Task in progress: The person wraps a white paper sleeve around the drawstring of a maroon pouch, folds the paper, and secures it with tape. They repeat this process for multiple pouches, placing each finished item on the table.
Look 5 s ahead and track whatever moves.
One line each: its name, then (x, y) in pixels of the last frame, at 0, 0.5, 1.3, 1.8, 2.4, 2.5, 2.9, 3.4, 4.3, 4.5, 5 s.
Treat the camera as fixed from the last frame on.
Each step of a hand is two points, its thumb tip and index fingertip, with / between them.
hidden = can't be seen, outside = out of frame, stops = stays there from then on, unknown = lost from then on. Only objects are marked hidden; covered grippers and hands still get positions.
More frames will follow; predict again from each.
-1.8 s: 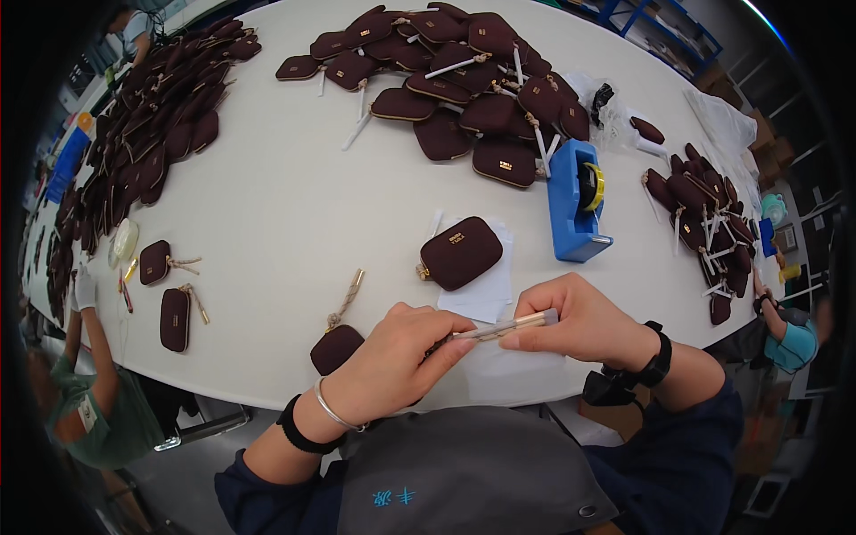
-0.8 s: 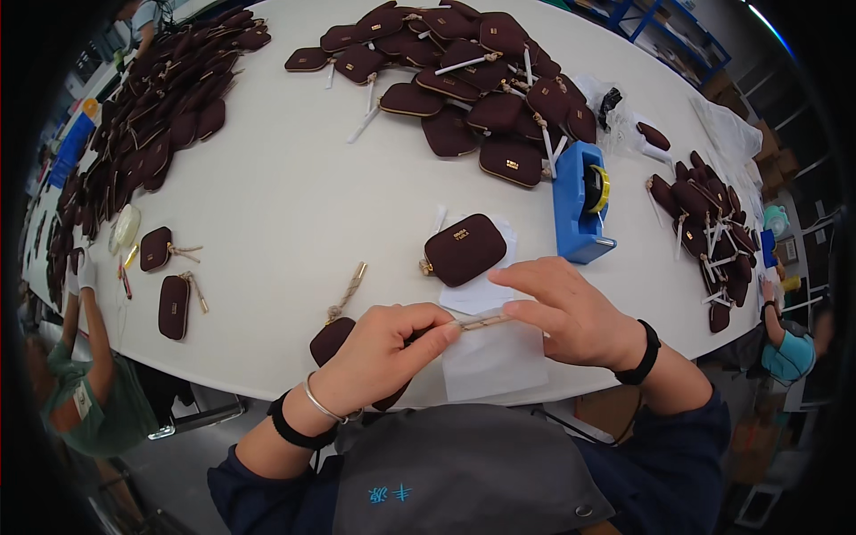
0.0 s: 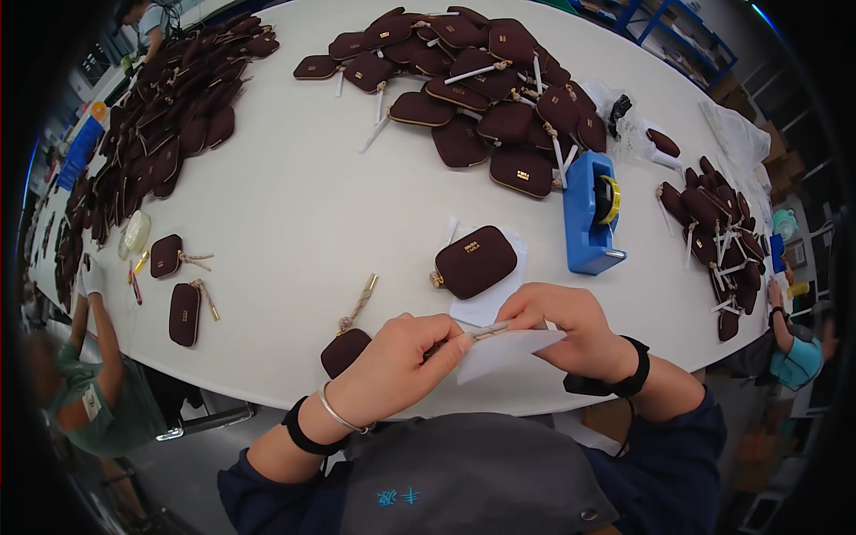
maroon pouch with drawstring: (422, 374) (430, 348) (425, 349) (422, 350) (433, 350) (434, 341) (437, 318) (424, 331) (393, 346) (392, 350) (428, 341)
white paper sheet: (506, 349) (487, 317) (487, 325) (486, 319) (494, 331) (496, 327) (501, 332) (494, 323) (495, 349) (492, 351) (486, 362)
left hand: (462, 343)/(455, 353) (464, 349)/(460, 335) (465, 350)/(461, 349) (460, 345)/(454, 343) (468, 346)/(459, 340) (462, 347)/(458, 344) (459, 349)/(457, 345) (463, 345)/(456, 346) (457, 370)/(450, 369) (454, 367)/(451, 370) (453, 378)/(455, 365)
right hand: (515, 344)/(513, 334) (495, 336)/(502, 332) (494, 344)/(492, 344) (501, 334)/(500, 332) (504, 335)/(507, 329) (505, 336)/(507, 331) (504, 335)/(505, 334) (507, 332)/(515, 335) (504, 353)/(509, 355) (502, 354)/(510, 355) (497, 367)/(497, 359)

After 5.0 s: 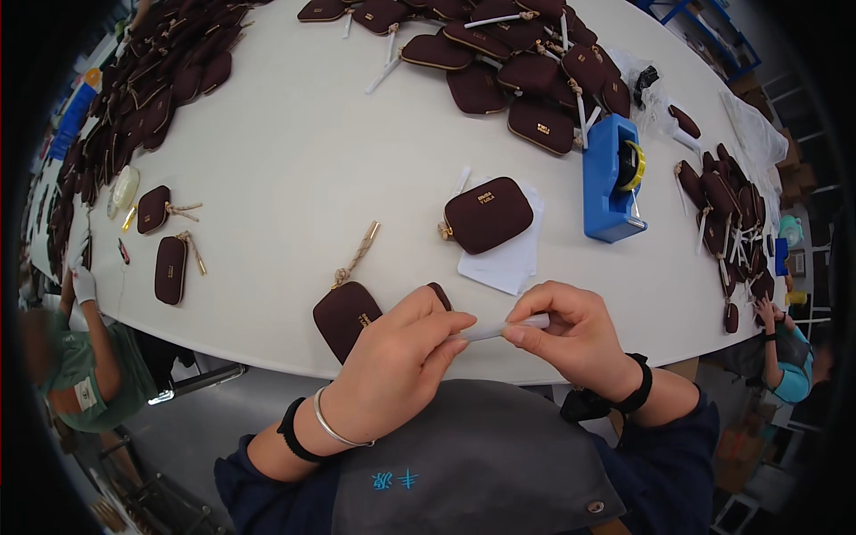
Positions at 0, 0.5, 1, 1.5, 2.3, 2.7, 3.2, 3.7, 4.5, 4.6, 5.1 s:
maroon pouch with drawstring: (436, 300) (440, 303) (444, 307) (448, 310) (440, 342) (465, 333) (475, 335) (467, 320) (455, 295) (455, 292) (518, 150)
white paper sheet: (500, 328) (516, 338) (508, 317) (487, 306) (497, 308) (522, 320) (533, 320) (530, 322) (524, 332) (529, 331) (577, 269)
left hand: (462, 344)/(465, 330) (488, 349)/(480, 348) (474, 334)/(465, 341) (460, 324)/(451, 330) (471, 323)/(466, 331) (501, 328)/(490, 336) (510, 333)/(497, 337) (510, 331)/(498, 332) (511, 340)/(499, 337) (512, 338)/(499, 334) (544, 301)/(545, 287)
right hand: (512, 334)/(511, 325) (543, 333)/(526, 327) (654, 222)/(649, 218) (637, 219)/(632, 224) (627, 240)/(625, 246) (565, 313)/(549, 315) (536, 319)/(525, 312) (538, 339)/(541, 314) (533, 338)/(531, 316) (529, 344)/(525, 320) (485, 360)/(480, 300)

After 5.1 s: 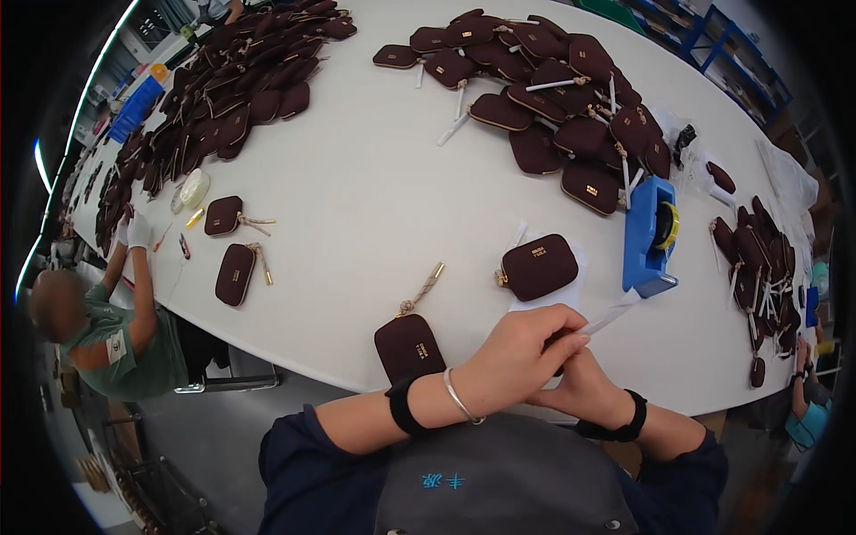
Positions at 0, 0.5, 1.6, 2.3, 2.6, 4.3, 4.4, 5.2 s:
maroon pouch with drawstring: (564, 213) (599, 125) (584, 106) stops
white paper sheet: (609, 317) (680, 166) (626, 151) stops
maroon pouch with drawstring: (409, 350) (409, 350) (440, 368) (453, 369) (455, 367) (456, 370) (457, 370) (463, 371)
left hand: (579, 342)/(580, 331) (413, 289)/(400, 275) (436, 320)/(435, 319) (451, 325)/(462, 324) (462, 326)/(471, 325) (463, 326)/(472, 327) unknown
right hand: (523, 393)/(524, 340) (641, 112)/(619, 110) (567, 320)/(563, 308) (566, 311)/(565, 298) (563, 320)/(561, 311) (558, 319)/(553, 308) (560, 314)/(558, 310) (539, 314)/(560, 308)

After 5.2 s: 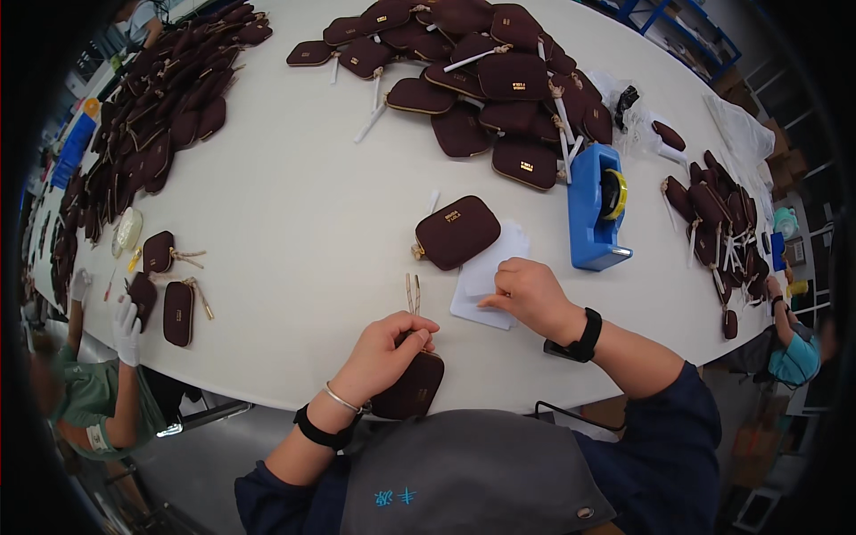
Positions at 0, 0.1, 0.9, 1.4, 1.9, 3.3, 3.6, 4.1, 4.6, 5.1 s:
maroon pouch with drawstring: (411, 384) (410, 385) (412, 385) (412, 380) (393, 376) (393, 376) (393, 376) (393, 376) (402, 377) (403, 376)
left hand: (425, 334)/(435, 333) (424, 333)/(433, 333) (427, 334)/(436, 334) (420, 329)/(426, 321) (386, 231)/(499, 196) (377, 289)/(375, 262) (381, 310)/(384, 298) (391, 317)/(391, 313) (408, 322)/(393, 323) (410, 320)/(395, 325)
right hand: (486, 306)/(508, 297) (486, 307)/(506, 299) (496, 299)/(500, 297) (486, 309)/(501, 293) (431, 313)/(421, 265) (513, 304)/(517, 294) (510, 303)/(512, 294) (521, 302)/(518, 296) (510, 299)/(520, 297) (514, 300)/(517, 298)

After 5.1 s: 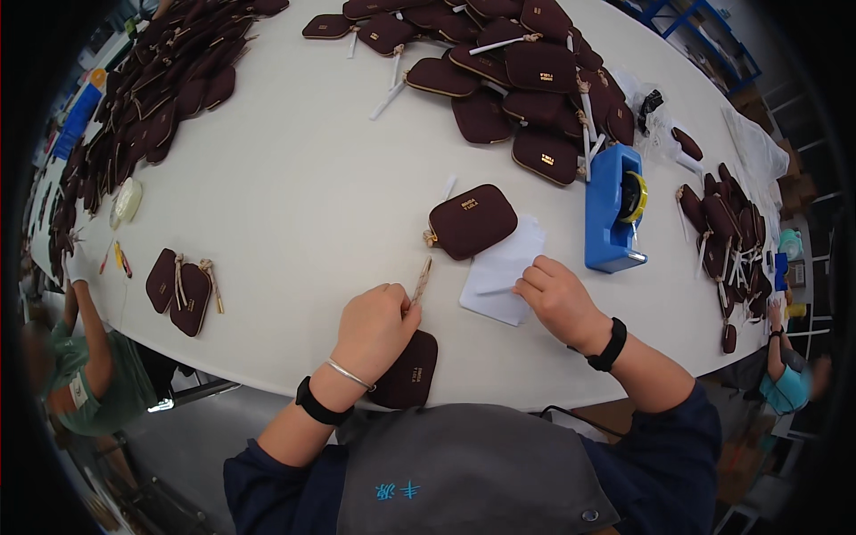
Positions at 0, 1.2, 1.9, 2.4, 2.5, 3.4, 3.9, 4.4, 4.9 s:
white paper sheet: hidden (504, 260) (505, 266) (510, 259) (510, 258) (432, 270) (424, 309) (502, 273) (498, 281)
left hand: (415, 309)/(400, 313) (405, 313)/(410, 307) (403, 316)/(409, 309) (410, 317)/(417, 312) (415, 316)/(422, 314) (402, 288)/(414, 317) (411, 314)/(417, 318) (417, 335)/(419, 307) (425, 339)/(428, 323)
right hand: (525, 295)/(528, 294) (529, 288)/(516, 278) (520, 293)/(515, 282) (536, 274)/(543, 269) (533, 283)/(539, 279) (476, 341)/(484, 343) (462, 326)/(468, 300) (521, 271)/(514, 272) (517, 285)/(509, 282)

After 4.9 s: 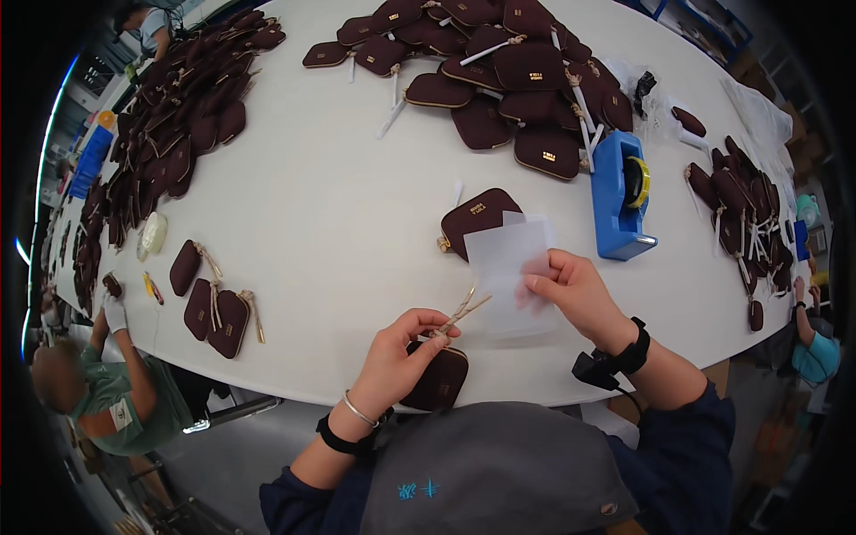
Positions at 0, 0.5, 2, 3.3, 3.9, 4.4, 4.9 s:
maroon pouch with drawstring: (436, 377) (440, 379) (457, 384) stops
white paper sheet: (511, 278) (495, 310) (510, 356) (517, 345) (508, 355) (512, 351) (518, 353)
left hand: (446, 339)/(447, 324) (455, 340)/(448, 309) (456, 355)/(463, 344) (460, 358)/(459, 346) (473, 355)/(469, 333) (476, 353)/(470, 329) (481, 356)/(477, 330)
right hand: (529, 280)/(522, 278) (512, 307)/(501, 299) (502, 339)/(501, 333) (512, 344)/(508, 325) (509, 348)/(503, 329) (508, 345)/(500, 324) (508, 342)/(501, 319)

